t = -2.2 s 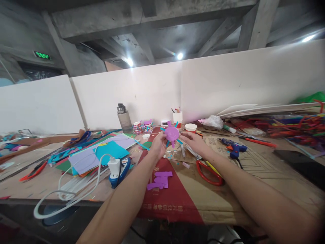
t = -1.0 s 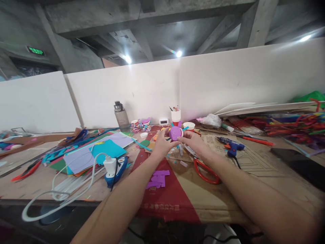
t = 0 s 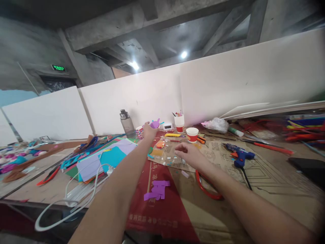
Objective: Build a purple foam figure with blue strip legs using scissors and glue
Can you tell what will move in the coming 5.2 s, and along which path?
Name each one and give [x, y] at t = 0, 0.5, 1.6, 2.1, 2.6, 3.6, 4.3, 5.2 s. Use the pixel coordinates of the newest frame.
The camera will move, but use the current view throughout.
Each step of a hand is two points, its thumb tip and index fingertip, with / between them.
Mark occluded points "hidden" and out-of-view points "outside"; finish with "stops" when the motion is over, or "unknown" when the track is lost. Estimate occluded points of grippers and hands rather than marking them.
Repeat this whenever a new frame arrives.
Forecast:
purple foam figure with blue strip legs: [158, 130] [149, 122] hidden [150, 126] stops
gray marker pen: [183, 161] [183, 161] [183, 161] [183, 161] [183, 161] [178, 144] [173, 145] [183, 147]
translucent pen cap: [185, 174] [185, 174] [185, 174] [185, 174] [185, 174] [185, 174] [185, 170] [186, 141]
right hand: [175, 152]/[175, 152] [171, 160]/[170, 158] [173, 162]/[171, 159] [184, 142]/[181, 143] [188, 142]/[187, 143] [179, 152]/[181, 150] [188, 171]/[184, 170] [187, 136]/[190, 135]

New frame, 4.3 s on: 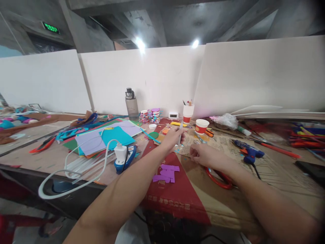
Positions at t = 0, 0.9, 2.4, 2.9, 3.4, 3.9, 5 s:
gray marker pen: [181, 132] [194, 135] [211, 131] hidden hidden hidden hidden
translucent pen cap: [193, 158] [203, 128] [215, 119] hidden hidden hidden hidden
orange foam-topped cup base: [166, 131] [166, 131] [166, 131] [166, 131] [166, 131] [168, 133] [205, 124]
left hand: [185, 128]/[184, 133] [200, 137]/[194, 142] [192, 135]/[190, 132] [154, 118]/[155, 117] [163, 131]/[164, 129] [168, 137]/[167, 137] [186, 124]/[184, 121]
right hand: [196, 159]/[191, 158] [205, 124]/[205, 124] [209, 123]/[206, 128] [209, 138]/[211, 138] [201, 136]/[200, 136] [195, 140]/[194, 140] [205, 125]/[207, 124]

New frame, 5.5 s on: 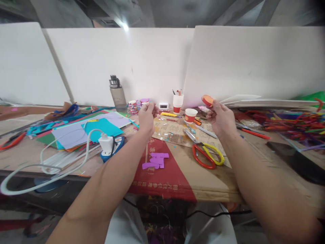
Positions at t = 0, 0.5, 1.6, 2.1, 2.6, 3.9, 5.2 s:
orange foam-topped cup base: [208, 101] [184, 116] [183, 126] [170, 107] [152, 98] [174, 124] [179, 127]
left hand: [155, 102]/[155, 106] [178, 113]/[181, 119] [188, 134]/[188, 120] [170, 106]/[169, 107] [144, 94]/[152, 96] [172, 119]/[180, 121] [178, 120]/[184, 122]
right hand: [212, 99]/[210, 104] [185, 118]/[185, 113] [187, 129]/[182, 129] [233, 100]/[234, 94] [236, 98]/[238, 95] [180, 129]/[179, 127] [183, 132]/[183, 132]

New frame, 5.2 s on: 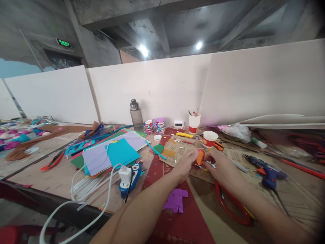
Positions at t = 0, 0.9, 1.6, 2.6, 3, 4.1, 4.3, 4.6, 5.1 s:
orange foam-topped cup base: [201, 158] [199, 155] [203, 154] [195, 145] [184, 138] [175, 135] [177, 135] [180, 134] [180, 134]
left hand: [200, 151]/[205, 151] [197, 145]/[204, 150] [208, 163]/[204, 145] [196, 147]/[193, 142] [180, 135]/[181, 137] [171, 131]/[174, 130] [172, 131]/[174, 129] [173, 130]/[178, 130] [173, 129]/[182, 131]
right hand: [205, 161]/[205, 162] [206, 153]/[208, 155] [204, 152]/[199, 152] [200, 155]/[197, 155] [192, 174]/[187, 175] [183, 218]/[173, 200] [184, 205]/[175, 193] [193, 173]/[189, 170] [203, 160]/[199, 158]

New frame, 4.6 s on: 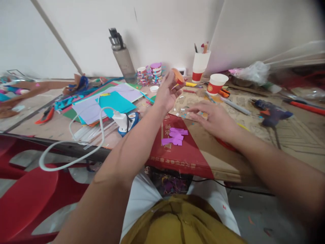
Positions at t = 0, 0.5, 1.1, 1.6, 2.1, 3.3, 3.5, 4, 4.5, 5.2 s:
orange foam-topped cup base: [178, 76] [177, 76] [184, 82] [183, 79] [176, 75] [197, 101] [195, 102] [196, 103] [193, 108] [177, 89]
left hand: [168, 68]/[175, 71] [168, 68]/[180, 71] [169, 78]/[182, 80] [170, 73]/[179, 69] [167, 69]/[180, 72] [199, 96]/[203, 96] [197, 95]/[202, 99] [198, 95]/[201, 101] [198, 110]/[199, 109] [181, 88]/[182, 86]
right hand: [189, 115]/[186, 114] [202, 104]/[198, 103] [200, 106]/[196, 102] [201, 106]/[196, 103] [203, 103]/[199, 101] [198, 105]/[197, 97] [198, 105]/[198, 98] [199, 104]/[201, 99] [201, 102]/[202, 104] [213, 88]/[217, 76]

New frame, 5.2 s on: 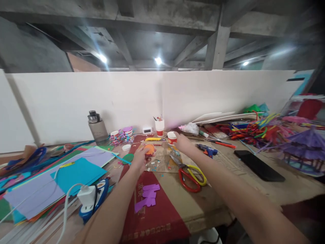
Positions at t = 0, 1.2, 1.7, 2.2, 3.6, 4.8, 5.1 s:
orange foam-topped cup base: [149, 150] [155, 153] [166, 161] [165, 162] [160, 150] [154, 150] [152, 148]
red and white paper cup: [172, 138] [185, 132] [185, 136] [184, 139] [182, 140] stops
left hand: [151, 149]/[152, 146] [156, 156]/[158, 151] [164, 166]/[170, 156] [166, 163]/[169, 158] [156, 147]/[161, 144] [150, 144]/[154, 148] [151, 144]/[152, 140]
right hand: [174, 143]/[174, 135] [189, 135]/[189, 134] unknown

